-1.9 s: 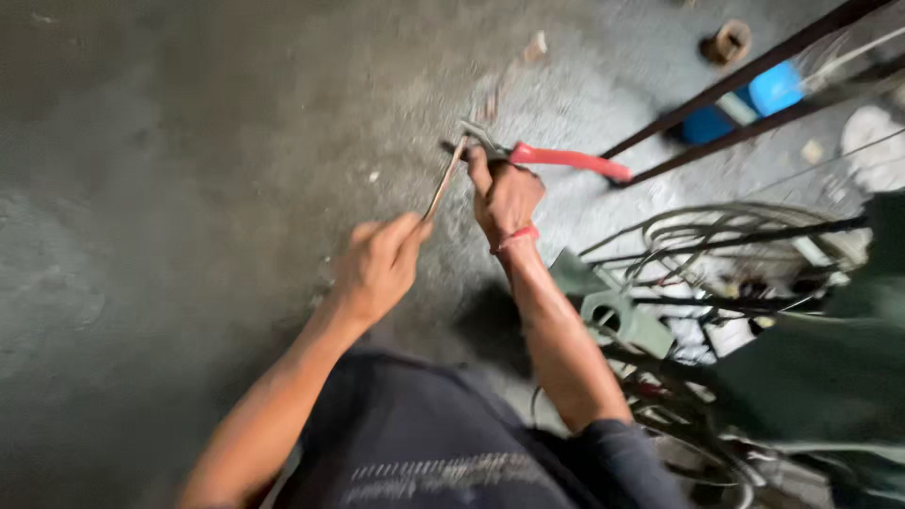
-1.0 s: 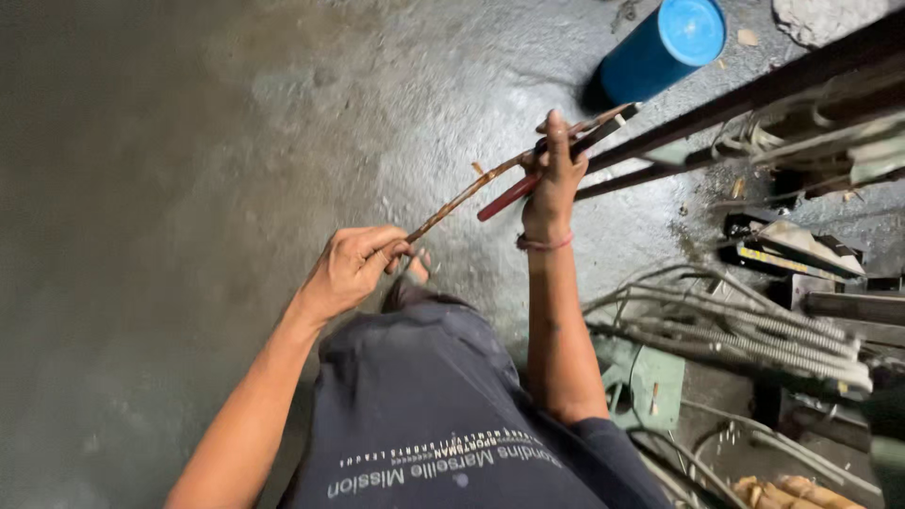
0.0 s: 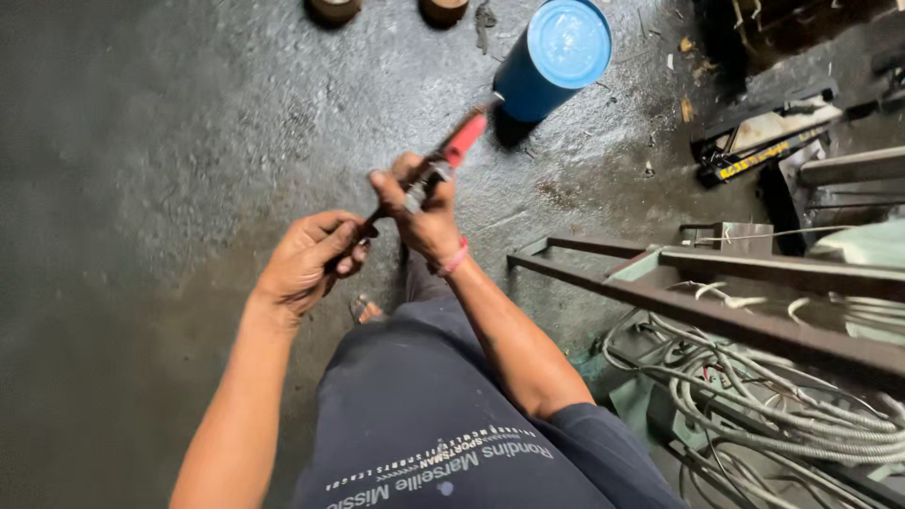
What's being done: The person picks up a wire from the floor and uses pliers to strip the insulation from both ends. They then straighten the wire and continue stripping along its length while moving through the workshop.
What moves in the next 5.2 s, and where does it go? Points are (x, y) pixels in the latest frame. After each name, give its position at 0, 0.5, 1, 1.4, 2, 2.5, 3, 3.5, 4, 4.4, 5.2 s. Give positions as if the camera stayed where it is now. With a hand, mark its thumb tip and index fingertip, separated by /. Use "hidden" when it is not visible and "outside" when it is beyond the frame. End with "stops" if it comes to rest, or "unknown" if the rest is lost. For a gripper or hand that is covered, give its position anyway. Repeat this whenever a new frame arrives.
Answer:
red-handled pliers: (445, 158) outside outside outside outside outside outside outside outside outside outside
long flat wire with brown insulation: (371, 223) outside outside outside outside outside outside outside outside outside outside
left hand: (352, 223)/(368, 229) outside outside outside outside outside outside outside outside outside outside
right hand: (375, 176)/(401, 198) outside outside outside outside outside outside outside outside outside outside

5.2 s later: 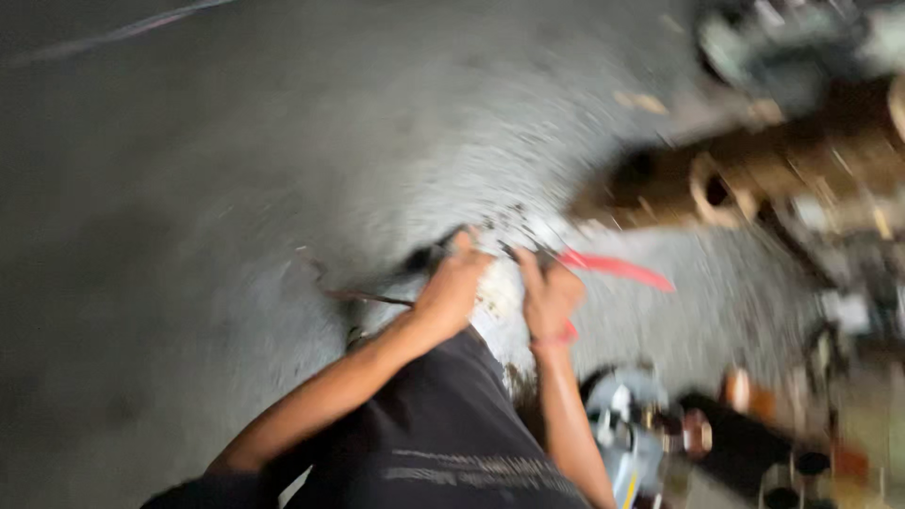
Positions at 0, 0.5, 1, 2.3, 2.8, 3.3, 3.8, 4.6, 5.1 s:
red-handled pliers: (573, 263) (522, 86) outside outside outside outside outside outside outside
long flat wire with brown insulation: (403, 301) (419, 90) outside outside outside outside outside outside outside
left hand: (472, 282)/(489, 263) (465, 69)/(459, 80) outside outside outside outside outside outside outside
right hand: (518, 254)/(534, 281) (485, 69)/(499, 101) outside outside outside outside outside outside outside

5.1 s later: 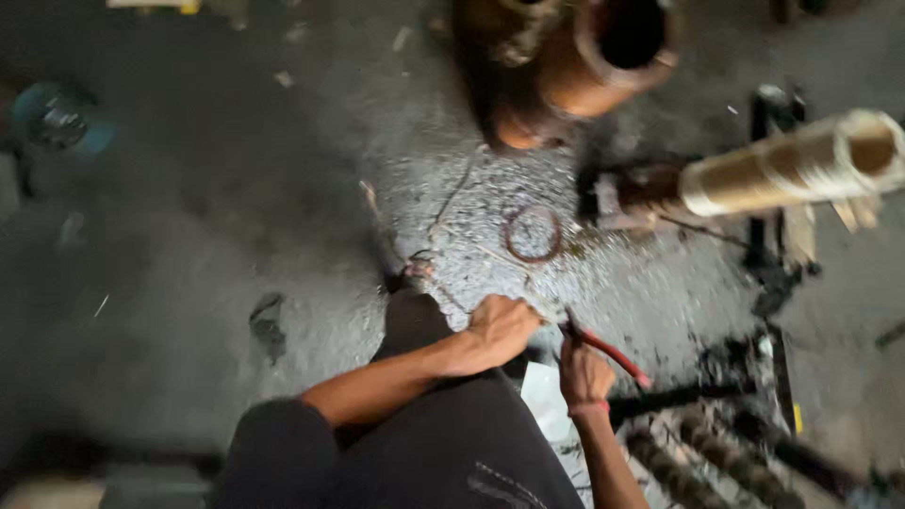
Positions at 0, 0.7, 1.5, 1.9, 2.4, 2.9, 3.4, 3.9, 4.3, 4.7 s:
red-handled pliers: (591, 344) (602, 369) (597, 435) (594, 496) outside outside (576, 479) outside (550, 508) outside
long flat wire with brown insulation: (452, 301) (650, 249) (615, 366) (619, 420) (615, 465) (579, 466) (607, 454) (599, 411) (559, 402) (532, 375)
left hand: (518, 324)/(524, 321) (602, 268)/(601, 270) (646, 336)/(650, 343) (680, 388)/(678, 390) (719, 432)/(689, 418) (709, 401)/(705, 401) (733, 450)/(717, 459) (630, 459)/(631, 457) (581, 460)/(591, 461) (580, 444)/(581, 443)
right hand: (560, 338)/(571, 342) (628, 342)/(618, 341) (577, 396)/(557, 417) (571, 458)/(554, 486) (560, 484)/outside (543, 497)/outside (581, 452)/(567, 442) (588, 484)/(560, 485) (566, 461)/(556, 464) (591, 474)/(548, 477)

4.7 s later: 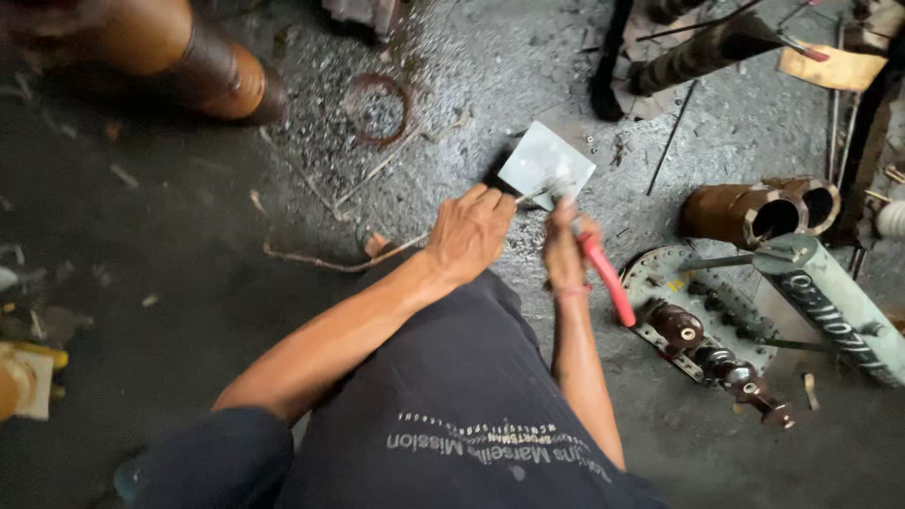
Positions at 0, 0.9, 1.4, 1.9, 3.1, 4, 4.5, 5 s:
red-handled pliers: (594, 254) (608, 263) (562, 264) (598, 246) (606, 288) (631, 354) (647, 338) (607, 392)
long flat wire with brown insulation: (407, 245) (433, 250) (450, 248) (513, 216) (605, 203) (629, 245) (641, 283) (620, 325)
left hand: (502, 221)/(501, 220) (544, 221)/(537, 211) (513, 221)/(512, 220) (535, 205)/(535, 204) (626, 198)/(630, 199) (669, 180)/(664, 192) (704, 201)/(683, 209) (720, 227)/(701, 213)
right hand: (564, 204)/(553, 246) (576, 213)/(569, 250) (552, 207)/(551, 247) (559, 206)/(551, 227) (584, 232)/(576, 242) (608, 288)/(610, 298) (626, 291)/(606, 312) (600, 337)/(576, 346)

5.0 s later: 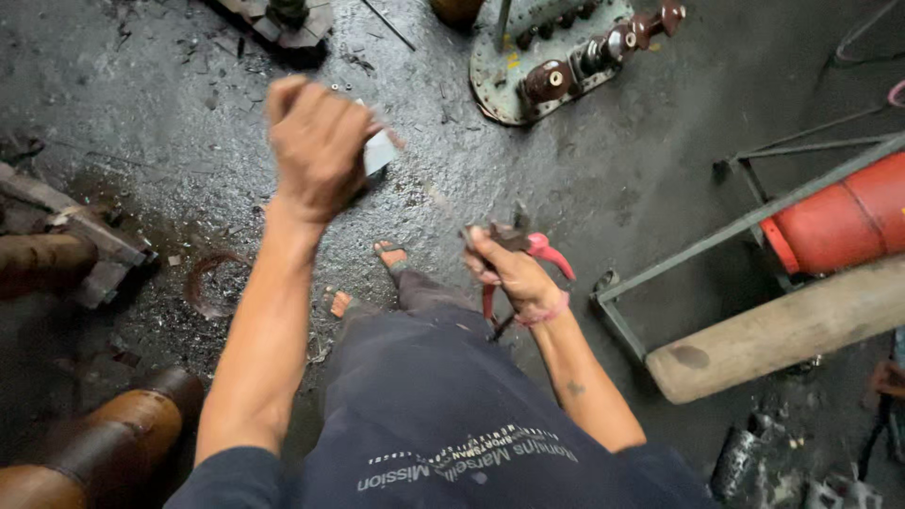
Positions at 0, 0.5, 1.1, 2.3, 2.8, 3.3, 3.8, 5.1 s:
red-handled pliers: (526, 250) (589, 306) (618, 284) (587, 256) (565, 281) (557, 300) (571, 288) (624, 262)
long flat wire with brown insulation: (460, 226) (538, 236) (520, 165) (544, 174) (532, 189) (524, 209) (550, 203) (516, 163)
left hand: (385, 114)/(367, 124) (403, 107)/(394, 59) (543, 149)/(547, 145) (568, 149)/(578, 151) (546, 118)/(560, 107) (534, 101)/(544, 107) (551, 127)/(564, 125) (512, 186)/(517, 184)
right hand: (475, 234)/(475, 258) (542, 253)/(535, 281) (582, 223)/(577, 239) (554, 197)/(550, 211) (524, 222)/(524, 238) (521, 242)/(525, 259) (542, 246)/(531, 269) (625, 212)/(588, 223)

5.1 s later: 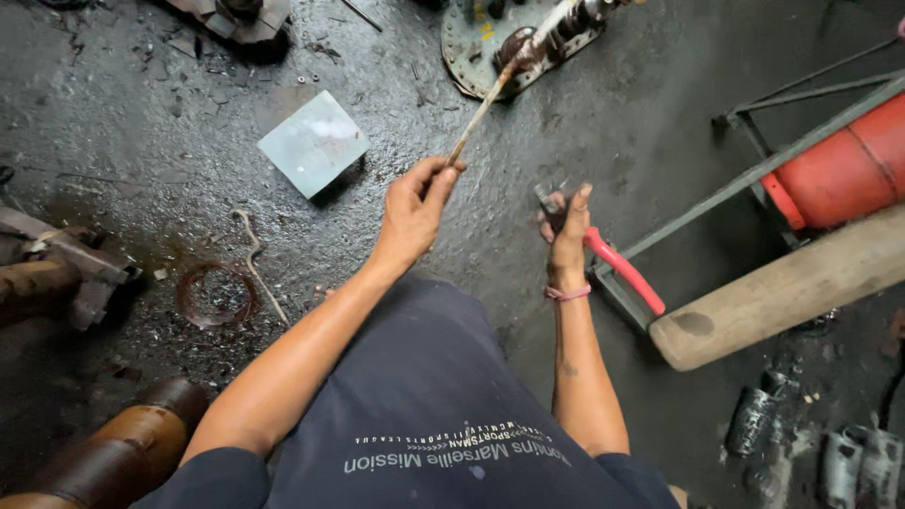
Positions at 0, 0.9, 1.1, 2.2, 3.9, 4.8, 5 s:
red-handled pliers: (594, 240) (592, 177) (557, 208) (614, 206) (581, 235) (574, 174) (619, 137)
long flat wire with brown insulation: (460, 148) (504, 186) (473, 179) (554, 153) (523, 155) (494, 153) (495, 160)
left hand: (457, 175)/(465, 171) (472, 211)/(475, 203) (455, 207)/(464, 200) (536, 169)/(537, 154) (479, 183)/(479, 183) (447, 180)/(450, 177) (430, 195)/(433, 189)
right hand: (590, 187)/(553, 202) (548, 131)/(535, 142) (529, 142)/(521, 160) (580, 137)/(583, 135) (563, 184)/(535, 204) (523, 116)/(524, 122) (555, 91)/(547, 98)

